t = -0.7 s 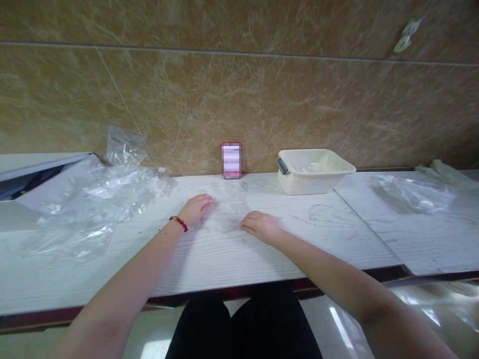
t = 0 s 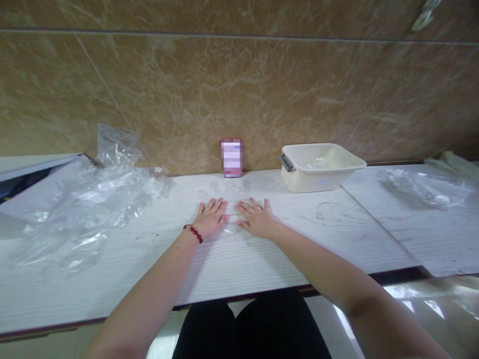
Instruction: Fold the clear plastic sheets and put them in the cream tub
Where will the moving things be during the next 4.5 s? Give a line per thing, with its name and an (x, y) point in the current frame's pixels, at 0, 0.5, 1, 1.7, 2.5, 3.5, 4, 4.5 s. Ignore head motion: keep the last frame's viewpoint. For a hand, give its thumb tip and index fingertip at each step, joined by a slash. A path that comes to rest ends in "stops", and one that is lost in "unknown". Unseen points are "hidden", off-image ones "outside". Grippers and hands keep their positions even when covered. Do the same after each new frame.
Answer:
right hand: (236, 224)/(235, 207) (254, 206)/(253, 201) (247, 204)/(248, 202) (239, 200)/(239, 201) (251, 197)/(257, 194) (250, 195)/(248, 190) (242, 201)/(246, 189) (239, 203)/(241, 190)

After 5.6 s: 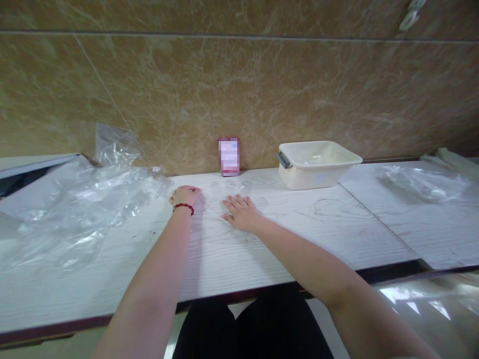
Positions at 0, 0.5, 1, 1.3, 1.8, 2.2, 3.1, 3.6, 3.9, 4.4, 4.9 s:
left hand: (200, 190)/(197, 191) (210, 189)/(214, 185) (195, 189)/(190, 189) (200, 190)/(197, 191) (208, 188)/(202, 182) (207, 191)/(206, 186) (209, 204)/(210, 200) (209, 199)/(212, 197) (210, 199)/(213, 196) (211, 201)/(214, 197) (210, 198)/(214, 193)

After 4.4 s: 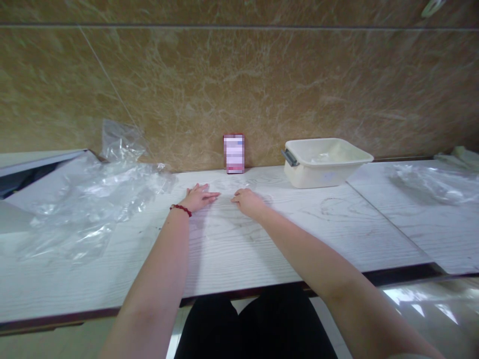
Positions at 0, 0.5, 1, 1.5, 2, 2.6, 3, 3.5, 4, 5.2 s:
clear plastic sheet: (228, 206) (228, 206) (228, 205) (229, 204) (229, 205) (230, 205) (236, 204) (243, 204) stops
left hand: (215, 199)/(218, 194) (214, 195)/(218, 190) (218, 198)/(218, 193) (216, 196)/(219, 191) (216, 196)/(219, 192) (216, 199)/(218, 193) (216, 200)/(218, 192) (236, 195)/(239, 194) (250, 207)/(254, 204) (243, 205)/(246, 205)
right hand: (237, 202)/(231, 202) (225, 215)/(221, 207) (226, 212)/(223, 203) (228, 211)/(224, 202) (230, 218)/(228, 201) (234, 218)/(231, 202) (264, 192)/(264, 187) (268, 197)/(268, 199) (260, 199)/(256, 192) (257, 211)/(254, 204)

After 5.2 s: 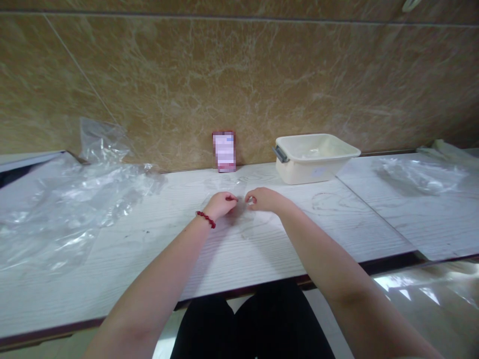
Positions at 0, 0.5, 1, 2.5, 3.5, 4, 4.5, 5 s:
clear plastic sheet: (237, 203) (236, 205) (235, 204) (235, 204) (228, 205) (224, 208) (223, 216) (220, 244)
left hand: (234, 203)/(238, 204) (231, 206)/(234, 203) (227, 205)/(229, 199) (231, 209)/(217, 196) (199, 237)/(204, 223) (201, 241)/(203, 236) (197, 248)/(203, 243) (198, 293)/(204, 264)
right hand: (249, 209)/(245, 202) (250, 211)/(243, 201) (251, 213)/(243, 201) (251, 213)/(244, 202) (264, 199)/(260, 200) (254, 238)/(250, 237) (257, 252)/(249, 240) (255, 251)/(237, 250)

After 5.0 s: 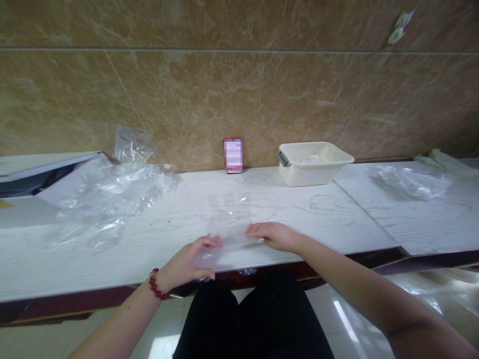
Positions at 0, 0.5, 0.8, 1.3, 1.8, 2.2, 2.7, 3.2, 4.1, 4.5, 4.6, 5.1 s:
clear plastic sheet: (231, 231) (232, 228) (233, 214) (230, 209) (232, 212) stops
left hand: (214, 266)/(218, 246) (214, 236)/(216, 234) (214, 210)/(213, 213) (216, 206)/(213, 209) (215, 208)/(217, 203) (217, 211)/(216, 207) (230, 213)/(230, 206) (235, 219)/(234, 207) (236, 209)/(234, 200) (224, 212)/(218, 200) (225, 213)/(218, 200) (229, 216)/(217, 199)
right hand: (259, 238)/(244, 237) (255, 225)/(248, 228) (248, 203)/(249, 209) (245, 201)/(247, 201) (248, 203)/(248, 193) (250, 206)/(249, 200) (252, 205)/(248, 200) (243, 202)/(240, 200) (237, 210)/(238, 198) (244, 207)/(249, 195) (248, 208)/(250, 197) (255, 225)/(254, 229)

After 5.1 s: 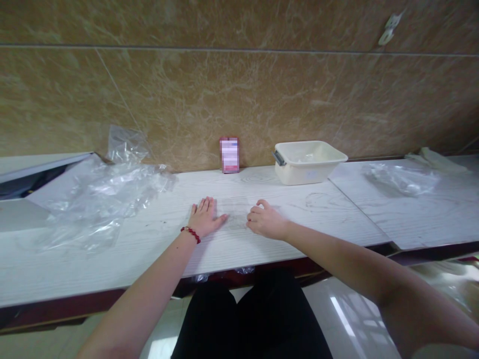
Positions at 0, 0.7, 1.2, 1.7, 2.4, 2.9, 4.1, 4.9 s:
clear plastic sheet: (231, 212) (237, 199) (230, 202) (229, 201) (232, 204) (231, 199) stops
left hand: (226, 216)/(213, 199) (231, 198)/(238, 198) (222, 192)/(228, 190) (220, 200)/(225, 190) (220, 197)/(223, 195) (223, 197)/(221, 193) stops
right hand: (251, 225)/(251, 229) (261, 173)/(248, 176) (241, 195)/(236, 194) (242, 194)/(238, 192) (245, 192)/(243, 192) (246, 195)/(247, 191) (242, 194)/(244, 195) (241, 197)/(242, 195)

